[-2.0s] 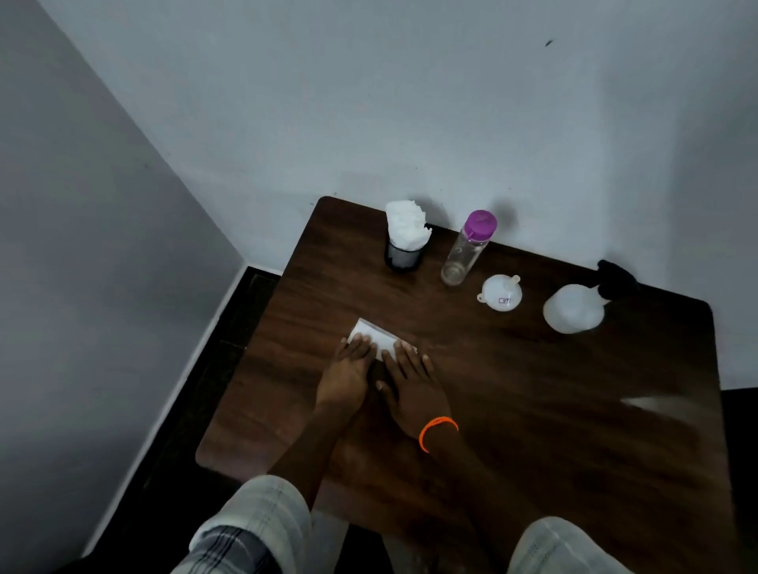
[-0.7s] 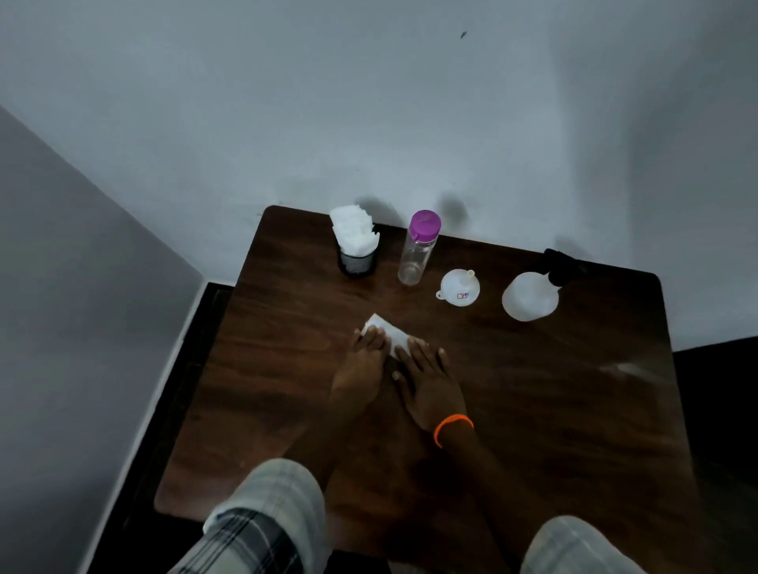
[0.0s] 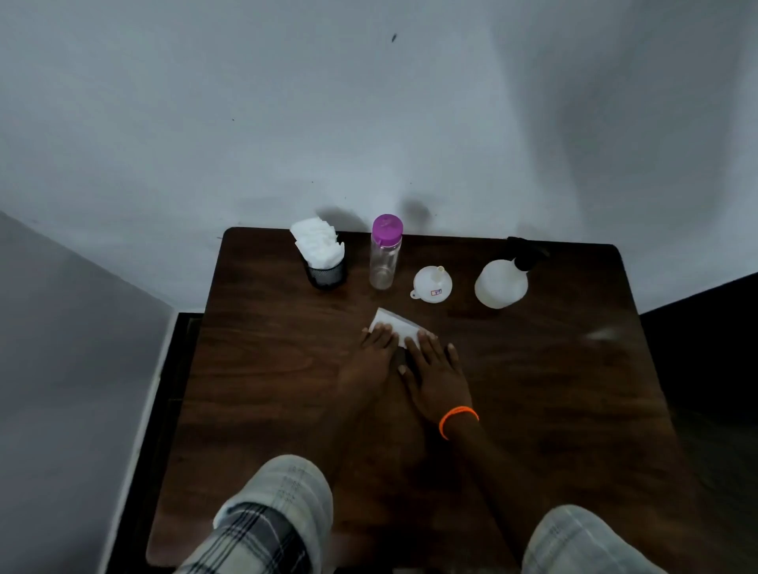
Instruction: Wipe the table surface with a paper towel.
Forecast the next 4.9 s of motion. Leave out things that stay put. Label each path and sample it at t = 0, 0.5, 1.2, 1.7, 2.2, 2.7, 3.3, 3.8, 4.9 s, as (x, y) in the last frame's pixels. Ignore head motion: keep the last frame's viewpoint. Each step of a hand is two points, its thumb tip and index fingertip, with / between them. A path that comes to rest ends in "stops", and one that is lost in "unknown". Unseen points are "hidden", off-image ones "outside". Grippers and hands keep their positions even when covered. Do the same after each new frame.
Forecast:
white paper towel: (399, 328) (407, 408) (436, 464) (438, 350) (462, 313) (491, 336) (503, 459) (531, 486) (553, 317)
left hand: (393, 358)/(394, 329) (400, 449)/(403, 411) (439, 521)/(431, 492) (441, 386)/(435, 348) (460, 337)/(460, 311) (475, 364)/(482, 335) (493, 519)/(490, 474) (519, 565)/(508, 527) (548, 343)/(546, 315)
right hand: (405, 366)/(410, 336) (422, 461)/(420, 422) (461, 518)/(451, 478) (450, 382)/(449, 355) (474, 340)/(477, 317) (501, 367)/(504, 346) (516, 502)/(515, 470) (547, 532)/(545, 502) (571, 343)/(571, 328)

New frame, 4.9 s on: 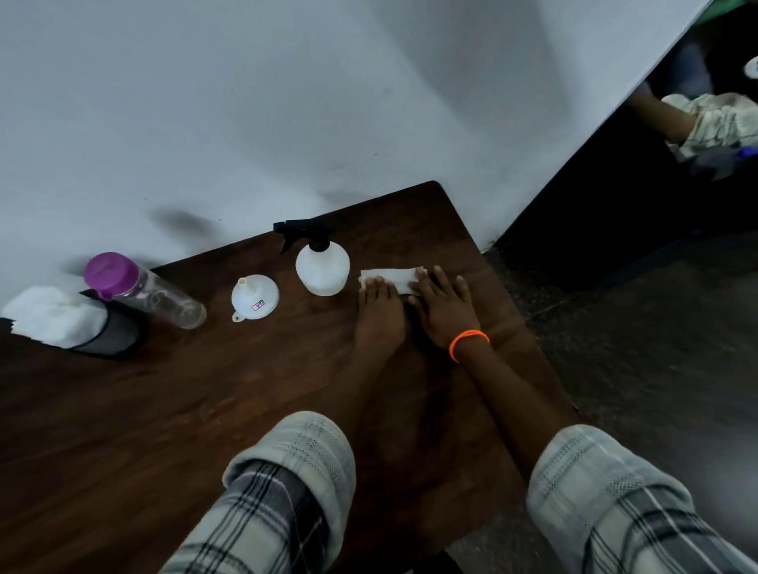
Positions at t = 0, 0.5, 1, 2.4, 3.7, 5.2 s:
white paper towel: (392, 279) (449, 341) (442, 452) (162, 495) (108, 491) (125, 467)
left hand: (395, 309)/(385, 279) (448, 378)/(442, 349) (435, 529)/(428, 496) (158, 547)/(155, 502) (96, 547)/(105, 512) (112, 509)/(121, 474)
right hand: (414, 300)/(416, 281) (472, 371)/(470, 347) (464, 510)/(462, 471) (199, 530)/(195, 494) (131, 543)/(146, 483) (161, 509)/(176, 458)

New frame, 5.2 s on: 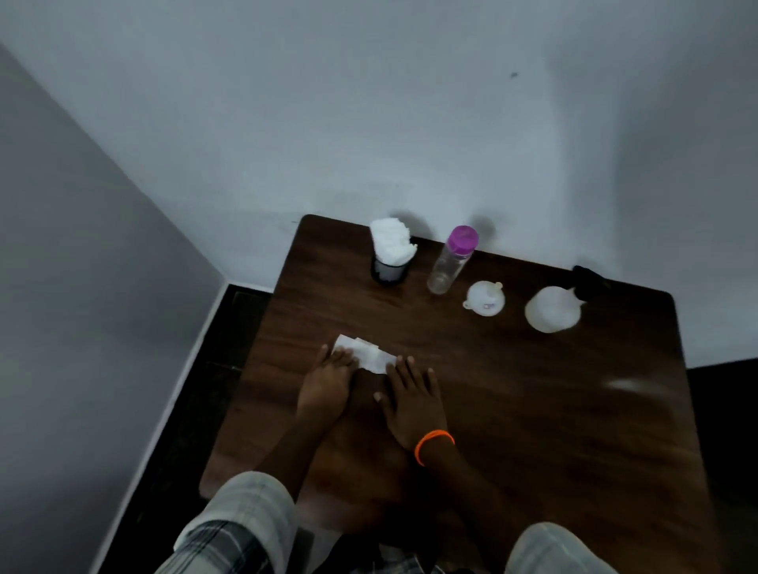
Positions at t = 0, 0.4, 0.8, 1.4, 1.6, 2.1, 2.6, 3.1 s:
white paper towel: (366, 355) (307, 387) (307, 386) (388, 385) (452, 393) (658, 504) outside hidden
left hand: (349, 375)/(357, 357) (303, 432)/(308, 415) (309, 394)/(304, 387) (390, 387)/(387, 379) (448, 391)/(450, 389) (650, 503)/(644, 509) outside outside
right hand: (379, 397)/(390, 371) (339, 397)/(335, 379) (313, 393)/(312, 381) (395, 399)/(393, 381) (451, 406)/(453, 385) (654, 504)/(662, 503) outside outside

